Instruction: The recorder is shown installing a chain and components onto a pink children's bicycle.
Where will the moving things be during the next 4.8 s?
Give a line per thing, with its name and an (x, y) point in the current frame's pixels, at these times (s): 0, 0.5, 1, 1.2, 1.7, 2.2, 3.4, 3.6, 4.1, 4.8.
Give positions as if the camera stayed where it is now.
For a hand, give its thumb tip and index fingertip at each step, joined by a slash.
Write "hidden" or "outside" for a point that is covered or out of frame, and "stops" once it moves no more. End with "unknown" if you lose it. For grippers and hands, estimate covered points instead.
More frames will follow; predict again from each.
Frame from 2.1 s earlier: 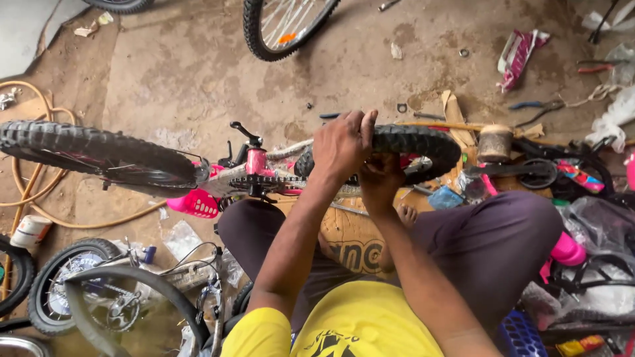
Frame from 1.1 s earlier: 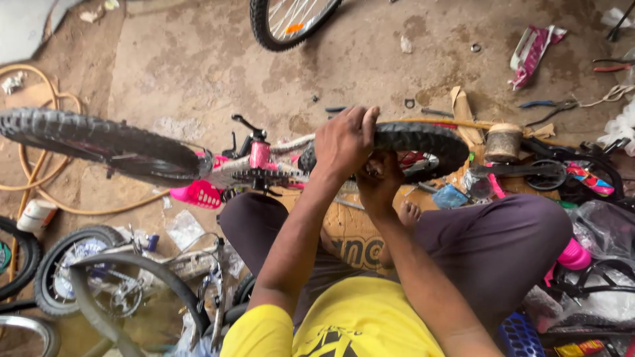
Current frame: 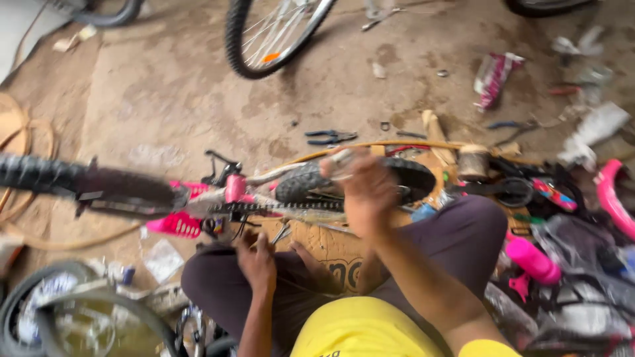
pink children's bicycle: (236, 191) (222, 195) (213, 182) (215, 186) (222, 190) (221, 186) (208, 181) (210, 182) (215, 192) (215, 189)
silver ring-shaped spoke wrench: (340, 163) (422, 152) (489, 148) (506, 150) (476, 143) (471, 154) (447, 172) (445, 173) (446, 178) (452, 174)
left hand: (260, 233)/(252, 230) (229, 232)/(231, 231) (240, 219)/(249, 223) (230, 214)/(247, 219) (247, 218)/(260, 221) (248, 212)/(265, 225) (241, 214)/(236, 220) (226, 219)/(242, 229) (236, 217)/(256, 226) (260, 225)/(273, 234)
right hand: (340, 179)/(343, 171) (440, 164)/(421, 178) (490, 157)/(481, 163) (501, 152)/(497, 154) (496, 143)/(478, 147) (490, 155)/(471, 157) (466, 174)/(450, 185) (464, 174)/(448, 183) (464, 171)/(449, 181) (465, 177)/(452, 182)

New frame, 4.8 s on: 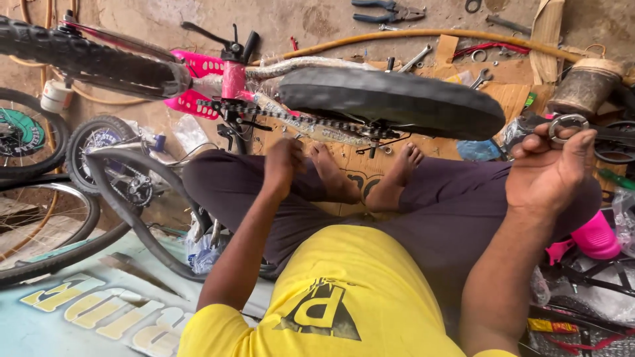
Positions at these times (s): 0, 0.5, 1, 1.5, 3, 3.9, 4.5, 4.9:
pink children's bicycle: (234, 83) (248, 81) stops
silver ring-shaped spoke wrench: (569, 128) (493, 71) (525, 101) (542, 134) (556, 149) (417, 113) (571, 154) (592, 156)
left hand: (285, 136)/(298, 148) (328, 48)/(333, 42) (325, 60)/(328, 59) (323, 59)/(333, 55) (330, 64)/(336, 54) stops
right hand: (590, 140)/(561, 139) (484, 85)/(502, 75) (493, 107)/(506, 99) (560, 142)/(539, 144) (573, 153)/(550, 153) (433, 126)/(446, 115) (589, 163)/(562, 159) (600, 170)/(574, 165)

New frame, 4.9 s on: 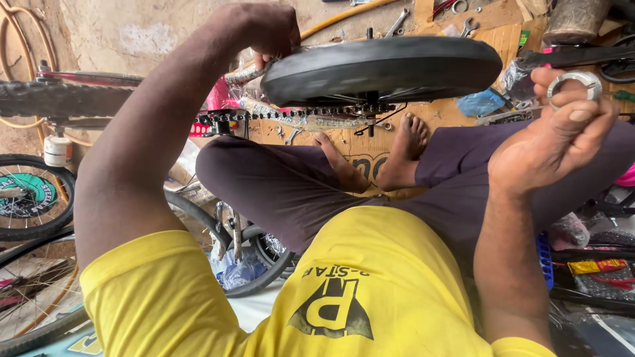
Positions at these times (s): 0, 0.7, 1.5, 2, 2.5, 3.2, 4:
pink children's bicycle: (222, 95) (216, 97) (223, 95) (220, 98) (216, 109) (196, 124) (192, 125)
silver ring-shaped spoke wrench: (574, 91) (490, 86) (577, 81) (523, 71) (374, 103) hidden hidden
left hand: (292, 59)/(297, 50) (290, 55)/(293, 54) (292, 54)/(295, 52) (293, 53)/(297, 53) (311, 69)/(320, 41) (334, 87)/(317, 48) (373, 89)/(340, 36)
right hand: (585, 104)/(559, 104) (458, 103)/(461, 98) (580, 104)/(555, 97) (531, 82)/(514, 86) (372, 113)/(381, 101) (367, 103)/(373, 79) (363, 99)/(377, 79)

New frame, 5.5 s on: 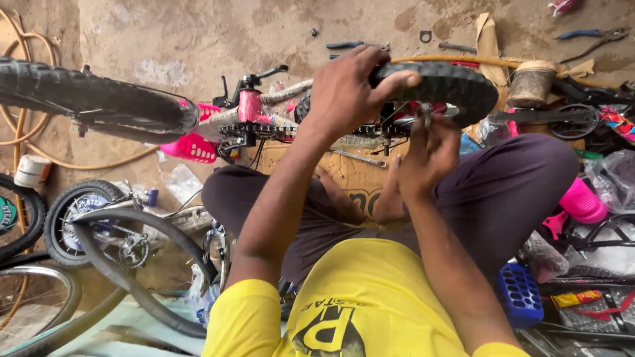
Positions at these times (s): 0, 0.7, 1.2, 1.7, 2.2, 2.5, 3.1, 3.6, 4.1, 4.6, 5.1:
pink children's bicycle: (250, 109) (259, 110) (262, 105) (267, 101) (255, 105) (260, 103) (259, 104) (257, 111) (256, 108) (242, 125) (230, 125)
silver ring-shaped spoke wrench: (425, 112) hidden hidden hidden hidden hidden hidden hidden (394, 129) (367, 113) (470, 158)
left hand: (413, 83)/(385, 60) (429, 90)/(413, 58) (430, 91)/(413, 57) (425, 89)/(410, 52) (428, 89)/(411, 53) (425, 93)/(407, 54) (423, 97)/(405, 57) (421, 95)/(403, 58) (418, 95)/(399, 59) (306, 160)/(308, 161) (299, 147)/(298, 154)
right hand: (413, 126)/(422, 123) (382, 107)/(381, 97) (376, 112)/(383, 110) (377, 118)/(380, 102) (362, 106)/(376, 102) (375, 119)/(379, 102) (384, 114)/(383, 109) (394, 120)/(389, 116) (378, 118)/(380, 111) (357, 125)/(375, 118) (467, 159)/(468, 165)

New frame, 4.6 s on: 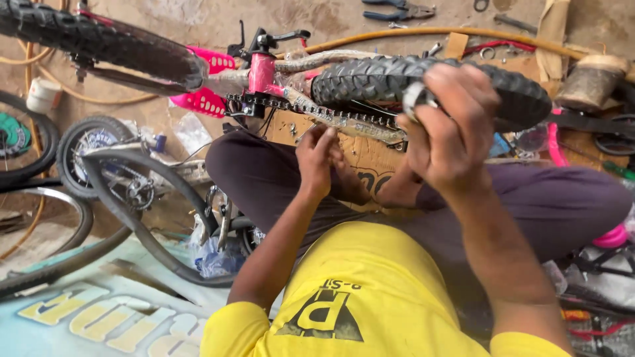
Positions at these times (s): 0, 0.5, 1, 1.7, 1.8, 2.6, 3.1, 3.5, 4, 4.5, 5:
pink children's bicycle: (263, 77) (249, 75) (249, 78) (250, 79) (252, 79) (254, 74) (253, 72) (256, 77) (269, 69) (255, 60) (267, 59)
silver ring-shaped spoke wrench: (420, 100) (515, 153) (498, 152) (569, 105) (438, 108) (489, 157) (592, 145) (533, 171) (458, 156) (413, 147) (415, 159)
left hand: (330, 129)/(331, 129) (324, 112)/(321, 119) (326, 117)/(317, 127) (325, 117)/(321, 121) (326, 116)/(321, 121) (331, 111)/(322, 119) (294, 133)/(307, 132) (266, 120)/(288, 132) (293, 113)/(295, 122) (296, 102)/(300, 111) (327, 131)/(324, 121)
right hand: (403, 113)/(430, 110) (511, 154)/(510, 159) (514, 149)/(506, 152) (555, 128)/(552, 119) (452, 116)/(468, 106) (497, 153)/(487, 156) (600, 159)/(577, 164) (547, 177)/(533, 153) (420, 149)/(417, 162) (418, 119)/(414, 126) (421, 122)/(414, 130)

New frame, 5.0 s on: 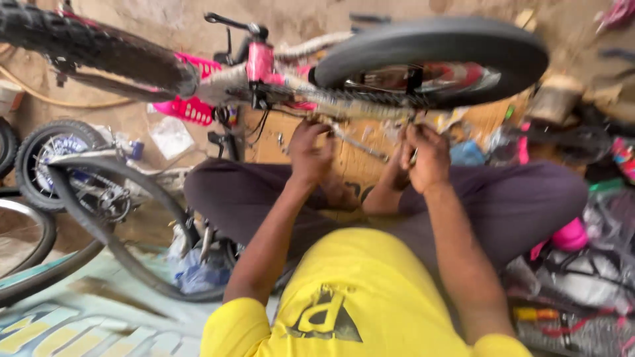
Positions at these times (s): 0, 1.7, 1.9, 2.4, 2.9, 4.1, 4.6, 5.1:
pink children's bicycle: (261, 65) (312, 54) (270, 42) (331, 15) (263, 49) (262, 61) (276, 65) (278, 76)
left hand: (323, 134)/(320, 124) (319, 104)/(332, 112) (301, 96)/(303, 96) (321, 52)/(323, 45) (275, 93)/(266, 99) (233, 86)/(226, 79) (262, 98)/(269, 96) (258, 91)/(263, 85)
right hand: (415, 121)/(409, 129) outside (590, 168)/(586, 162) (530, 208)/(531, 205) (565, 200)/(563, 195) (557, 146)/(557, 142) (562, 152)/(563, 151) (579, 171)/(579, 168)

